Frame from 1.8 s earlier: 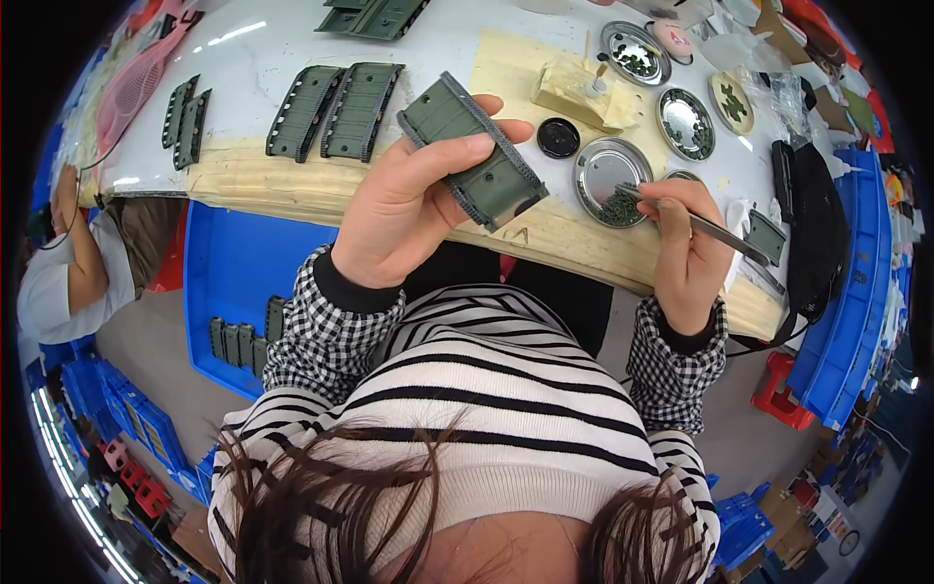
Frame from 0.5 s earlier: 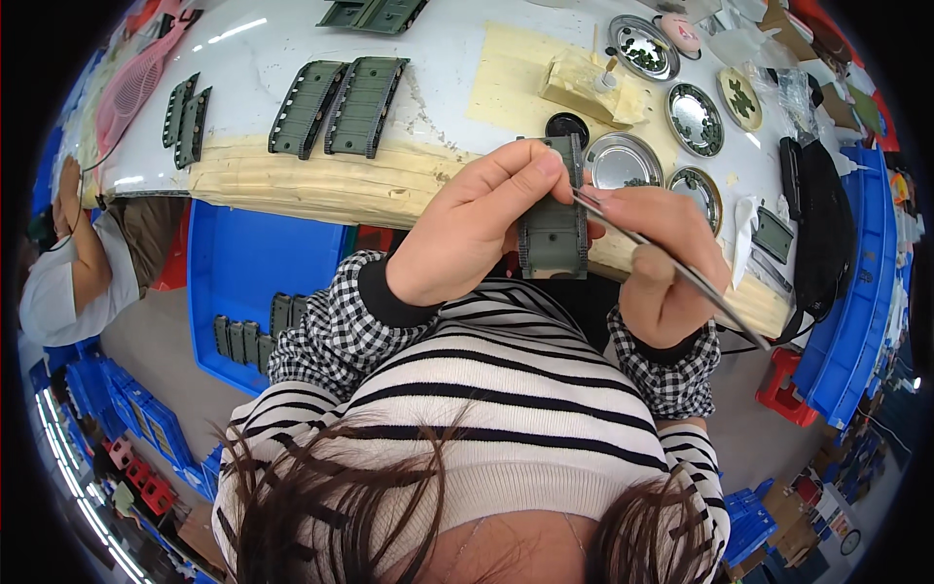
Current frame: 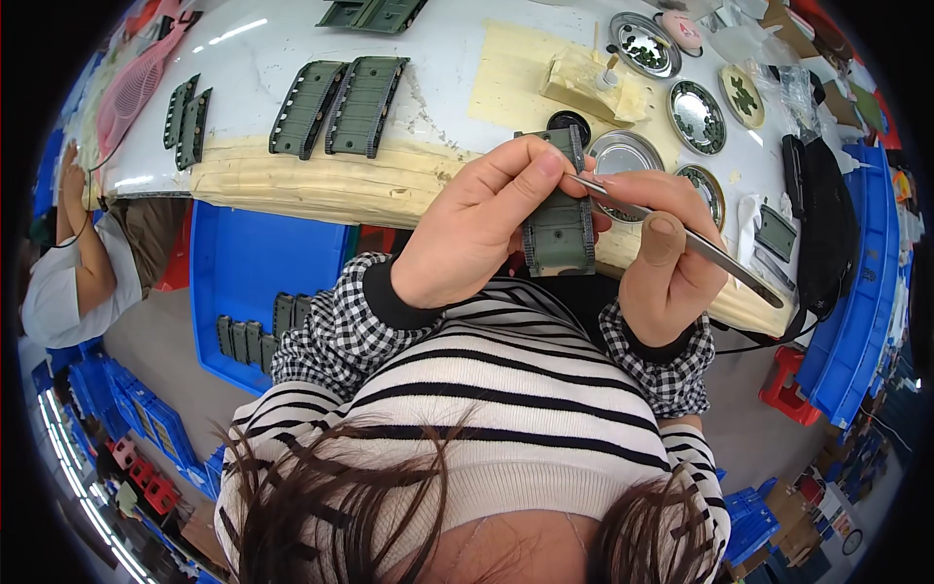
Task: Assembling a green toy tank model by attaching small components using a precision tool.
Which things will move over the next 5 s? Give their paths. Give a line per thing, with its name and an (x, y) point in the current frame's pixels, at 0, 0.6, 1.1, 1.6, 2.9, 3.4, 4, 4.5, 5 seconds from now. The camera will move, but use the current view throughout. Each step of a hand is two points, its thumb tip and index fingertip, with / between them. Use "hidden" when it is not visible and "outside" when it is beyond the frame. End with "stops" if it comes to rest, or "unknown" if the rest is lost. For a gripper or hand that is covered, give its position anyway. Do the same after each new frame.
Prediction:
metal tweezers: (683, 237) (661, 161) (699, 198) (664, 250) (645, 293) (643, 297) (685, 236) (667, 208) (653, 313)
green tank hull with camouflage end: (556, 204) (486, 130) (483, 129) (498, 128) (496, 120) (496, 121) (524, 119) (543, 134) (538, 125)
left hand: (544, 146)/(578, 186) (447, 107)/(431, 42) (430, 96)/(445, 64) (443, 96)/(457, 66) (439, 99)/(448, 54) (441, 99)/(453, 50) (447, 79)/(533, 102) (474, 94)/(549, 110) (455, 101)/(501, 75)
right hand: (637, 207)/(613, 183) (622, 140)/(611, 135) (648, 157)/(627, 146) (612, 217)/(583, 189) (555, 257)/(570, 206) (557, 270)/(570, 210) (627, 176)/(643, 134) (606, 177)/(651, 118) (570, 275)/(591, 215)

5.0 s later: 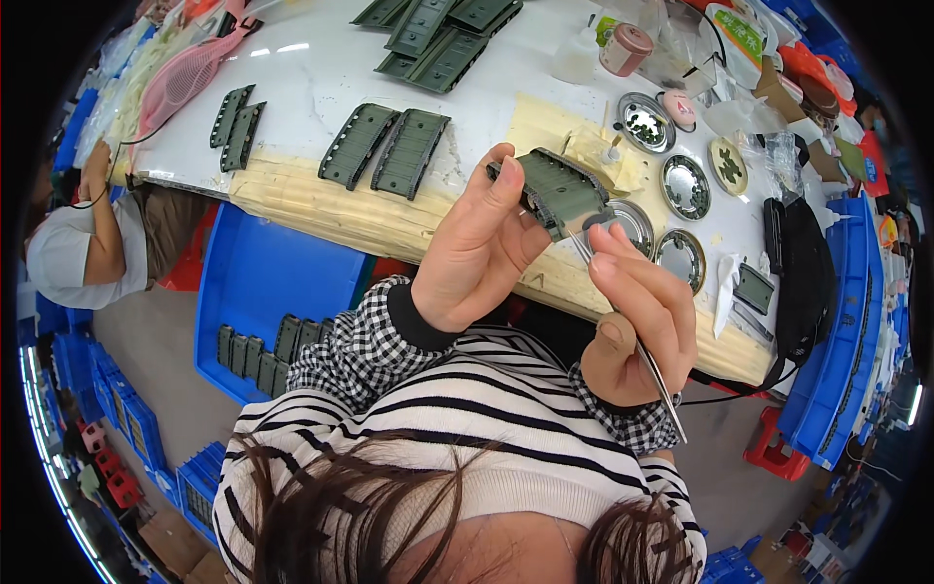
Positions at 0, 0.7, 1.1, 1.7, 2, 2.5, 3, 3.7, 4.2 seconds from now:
metal tweezers: (635, 336) (633, 334) (629, 336) (630, 337) (676, 349) (641, 253) (675, 285) (705, 201) (707, 192)
green tank hull with camouflage end: (553, 190) (552, 188) (547, 187) (549, 187) (567, 192) (565, 184) (609, 263) (529, 213) (533, 205)
left hand: (490, 162)/(528, 145) (491, 160)/(523, 142) (486, 158)/(519, 140) (487, 160)/(517, 142) (503, 149)/(554, 157) (510, 142)/(569, 167) (541, 203)/(585, 192) (520, 208)/(540, 188) (531, 222)/(527, 204)
right hand: (571, 307)/(591, 258) (573, 303)/(590, 257) (565, 307)/(582, 258) (566, 306)/(584, 262) (633, 355)/(651, 280) (602, 215)/(624, 168) (613, 255)/(630, 216) (689, 200)/(686, 186) (690, 191)/(693, 186)

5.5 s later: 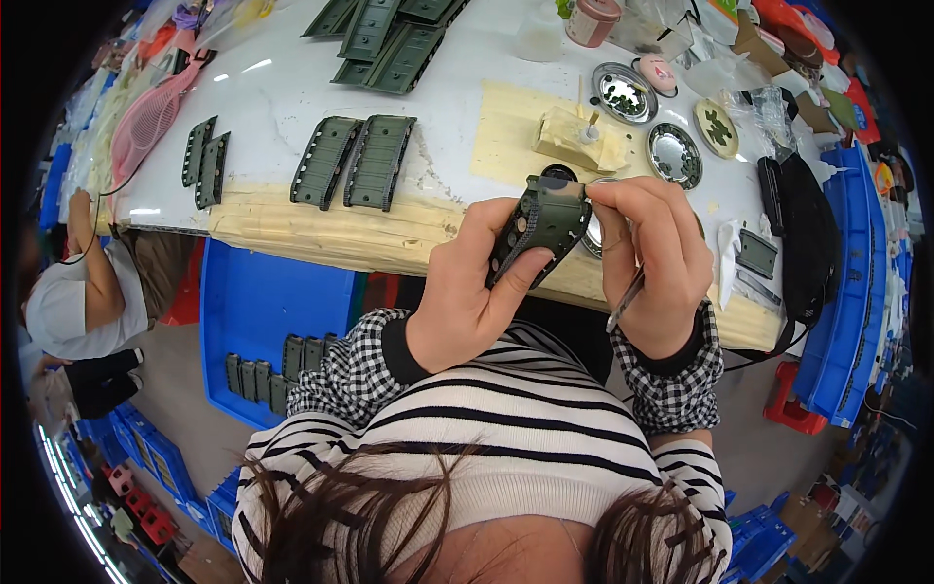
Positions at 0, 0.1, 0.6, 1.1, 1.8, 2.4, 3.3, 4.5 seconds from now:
metal tweezers: (628, 296) (628, 301) (723, 272) (694, 242) (713, 237) (686, 257) (619, 321) (667, 152)
green tank hull with camouflage end: (543, 229) (545, 230) (545, 224) (550, 241) (546, 240) (554, 257) (561, 257) (531, 228)
left hand: (540, 253)/(525, 204) (541, 254)/(527, 206) (544, 242)/(538, 204) (551, 250)/(551, 226) (544, 251)/(543, 215) (558, 273)/(552, 245) (562, 272)/(568, 231) (540, 237)/(537, 190)
right hand: (600, 202)/(609, 184) (596, 207)/(605, 186) (695, 217)/(700, 204) (691, 240)/(692, 219) (703, 233)/(703, 216) (695, 246)/(693, 228) (601, 235)/(614, 219) (648, 145)/(640, 116)

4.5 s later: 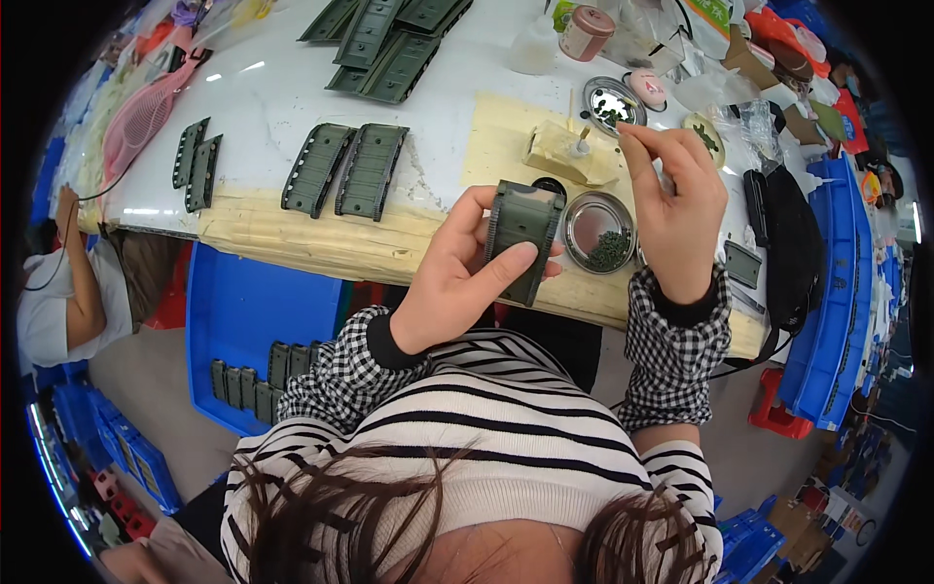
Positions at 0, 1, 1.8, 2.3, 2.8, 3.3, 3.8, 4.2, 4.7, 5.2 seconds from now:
metal tweezers: (657, 168) (664, 232) (603, 143) (647, 236) (670, 208) (637, 162) (680, 254) (672, 247) stops
green tank hull with camouflage end: (521, 241) (519, 272) (504, 227) (508, 250) (526, 232) (528, 243) (546, 266) (548, 273) (543, 272) (528, 272)
left hand: (530, 249)/(528, 203) (499, 237)/(539, 212) (491, 217)/(504, 161) (525, 264)/(537, 199) (517, 256)/(533, 189) (496, 245)/(519, 179) (511, 262)/(550, 204) (512, 269)/(555, 218) (505, 258)/(551, 201) (475, 211)/(551, 214)
right hand: (638, 161)/(631, 133) (641, 174)/(608, 173) (619, 141)/(621, 130) (594, 182)/(585, 180) (635, 147)/(622, 149) (650, 153)/(636, 131) (614, 252)/(612, 212) (611, 237)/(592, 219) (607, 245)/(593, 224) (633, 245)/(611, 225)

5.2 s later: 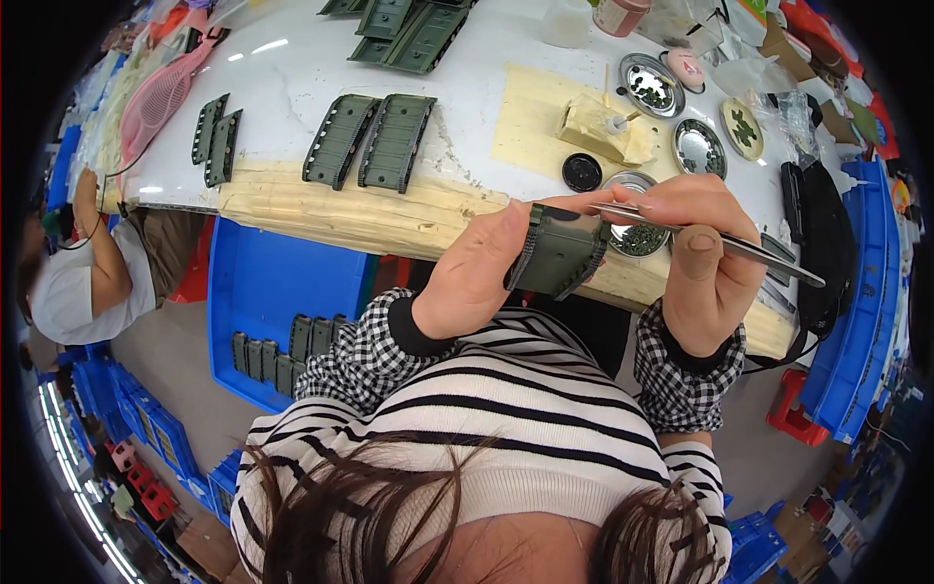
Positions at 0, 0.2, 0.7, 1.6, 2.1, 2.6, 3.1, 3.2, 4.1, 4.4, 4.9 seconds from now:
metal tweezers: (708, 238) (728, 255) (713, 258) (742, 253) (716, 256) (704, 264) (679, 269) (676, 275) (659, 280) (672, 283) (615, 284)
green tank hull with camouflage end: (559, 251) (553, 245) (555, 247) (282, 136) (308, 126) (306, 139) (192, 299) (225, 299) hidden hidden (256, 320)
green tank hull: (340, 140) (340, 140) (340, 140) (340, 140) (340, 140) (344, 133) (210, 300) (240, 300) hidden hidden (271, 322)
green tank hull: (395, 142) (395, 142) (395, 142) (395, 142) (395, 142) (400, 136) (228, 297) (255, 300) hidden hidden (288, 327)
green tank hull: (222, 147) (222, 147) (222, 147) (222, 147) (222, 147) (222, 147) (212, 157) (210, 160) (186, 187) (176, 230) (227, 309)
left hand: (505, 184)/(585, 191) (494, 186)/(579, 194) (499, 196)/(584, 204) (313, 137)/(276, 116) (394, 141)/(319, 108) (423, 153)/(375, 116) (242, 299)/(209, 286) (268, 306)/(240, 291) (220, 161)/(192, 172) (211, 201)/(194, 199) (242, 310)/(226, 303)
right hand: (673, 229)/(650, 206) (720, 252)/(670, 219) (669, 244)/(652, 221) (752, 249)/(701, 222) (716, 246)/(674, 225) (716, 257)/(672, 231) (701, 273)/(643, 233) (692, 283)/(633, 236) (647, 278)/(608, 245) (676, 282)/(634, 253) (607, 287)/(575, 260)

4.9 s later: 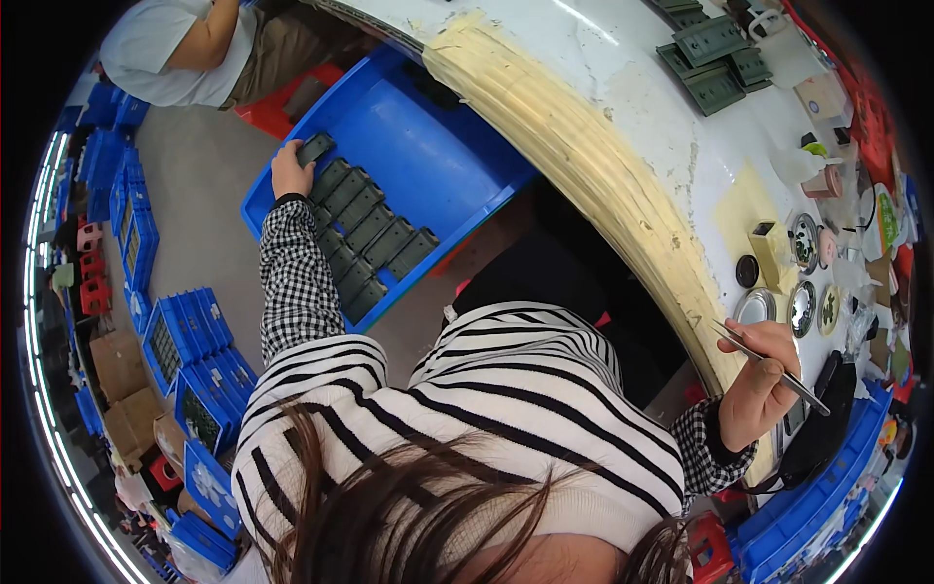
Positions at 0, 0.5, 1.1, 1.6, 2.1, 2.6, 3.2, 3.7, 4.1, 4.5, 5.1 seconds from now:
metal tweezers: (769, 365) (771, 370) (780, 379) (780, 382) (770, 431) (766, 467) (770, 380) (766, 353) (772, 355) (789, 382) (757, 403)
green tank hull: (314, 149) (581, 162) stops
bunch of green tank hulls: hidden hidden hidden (360, 90) (663, 94) (660, 90) (669, 103) stops
green tank hull: hidden hidden hidden hidden hidden hidden (727, 222) (743, 247) (739, 258) (742, 316) (743, 318)
left hand: (313, 162)/(303, 145) (456, 110)/(440, 69) (457, 115)/(440, 85) (402, 110)/(346, 106) (684, 169)/(676, 119) (688, 165)/(688, 150) (734, 202)/(749, 196) (757, 242)/(762, 194) (748, 247)/(742, 259) (761, 292)/(739, 319) (757, 285)/(748, 313)
right hand: (774, 364)/(743, 332) (763, 357)/(741, 332) (772, 369)/(749, 343) (776, 376)/(751, 346) (778, 436)/(760, 389) (775, 450)/(764, 415) (760, 347)/(763, 338) (745, 325)/(750, 319) (753, 328)/(756, 321) (754, 359)/(779, 328) (745, 357)/(766, 334)

